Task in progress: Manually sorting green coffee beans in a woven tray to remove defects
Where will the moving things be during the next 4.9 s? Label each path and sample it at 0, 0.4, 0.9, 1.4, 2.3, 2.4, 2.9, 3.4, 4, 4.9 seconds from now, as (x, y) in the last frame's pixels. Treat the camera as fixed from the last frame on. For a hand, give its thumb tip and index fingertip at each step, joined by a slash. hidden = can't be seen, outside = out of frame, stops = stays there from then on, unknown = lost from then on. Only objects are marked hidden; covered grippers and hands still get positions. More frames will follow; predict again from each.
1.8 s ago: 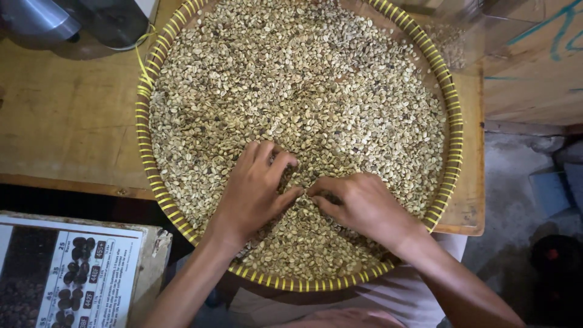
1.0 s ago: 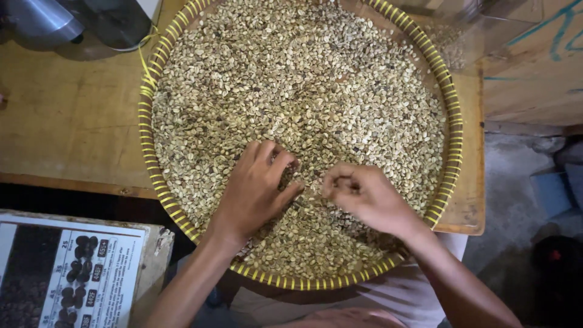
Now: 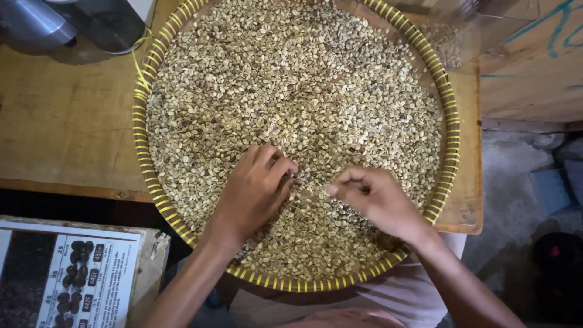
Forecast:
handful of dark coffee beans: hidden hidden hidden hidden (295, 181) (293, 179) (269, 169) (241, 156) (244, 159) (212, 146)
left hand: (290, 184)/(290, 176) (286, 184)/(288, 178) (287, 183)/(289, 177) (288, 185)/(288, 176) (313, 208)/(310, 200) (310, 202)/(309, 194) (286, 171)/(287, 165) (260, 147)/(260, 142) (267, 159)/(263, 150) (222, 141)/(230, 130)
right hand: (334, 186)/(330, 193) (314, 199)/(308, 196) (314, 198)/(310, 199) (309, 200)/(310, 202) (379, 149)/(372, 147) (379, 143)/(386, 161) (343, 193)/(339, 197) (283, 250)/(270, 214) (332, 165)/(320, 149) (281, 203)/(275, 198)

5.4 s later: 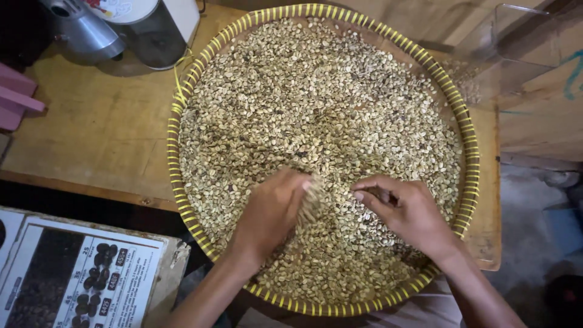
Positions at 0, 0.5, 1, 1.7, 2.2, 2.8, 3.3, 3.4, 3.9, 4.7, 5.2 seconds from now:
handful of dark coffee beans: (244, 168) (245, 173) (254, 170) (277, 179) (301, 199) (292, 186) (294, 186) (294, 186) (294, 188) (291, 185) (290, 183)
left hand: (307, 189)/(313, 188) (259, 153)/(276, 155) (277, 159)/(282, 162) (290, 180)/(292, 175) (319, 208)/(314, 194) (303, 186)/(305, 181) (303, 188)/(305, 183) (304, 187)/(305, 184) (304, 188)/(306, 183) (310, 194)/(311, 190) (313, 195)/(305, 169)
right hand: (359, 204)/(348, 191) (339, 201)/(324, 184) (348, 238)/(327, 237) (337, 203)/(321, 192) (343, 215)/(334, 203) (344, 231)/(335, 220) (335, 232)/(329, 222) (336, 237)/(330, 226) (336, 236)/(330, 224) (385, 166)/(384, 190) (338, 211)/(330, 200)

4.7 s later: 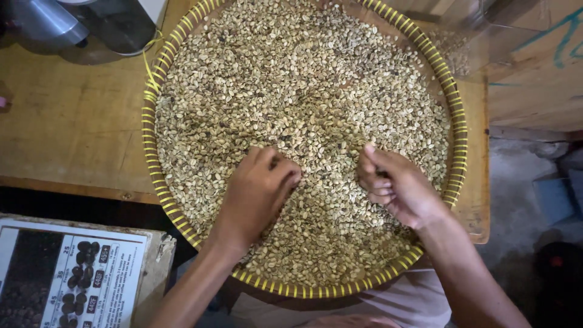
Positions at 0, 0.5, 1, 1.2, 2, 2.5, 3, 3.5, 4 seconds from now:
handful of dark coffee beans: (275, 171) (273, 169) (261, 165) (262, 165) (275, 172) (270, 167) (262, 164) (272, 170) (279, 173)
left hand: (295, 179)/(296, 175) (298, 180)/(288, 153) (269, 163)/(275, 156) (270, 163)/(276, 154) (300, 185)/(293, 163) (288, 169)/(281, 157) (279, 161)/(275, 156) (293, 174)/(285, 162) (300, 180)/(291, 165)
right hand: (370, 146)/(370, 171) (324, 195)/(315, 185) (335, 190)/(326, 181) (328, 201)/(315, 187) (322, 186)/(317, 174) (300, 215)/(290, 215) (295, 220)/(291, 221) (330, 190)/(317, 189) (341, 178)/(328, 179)

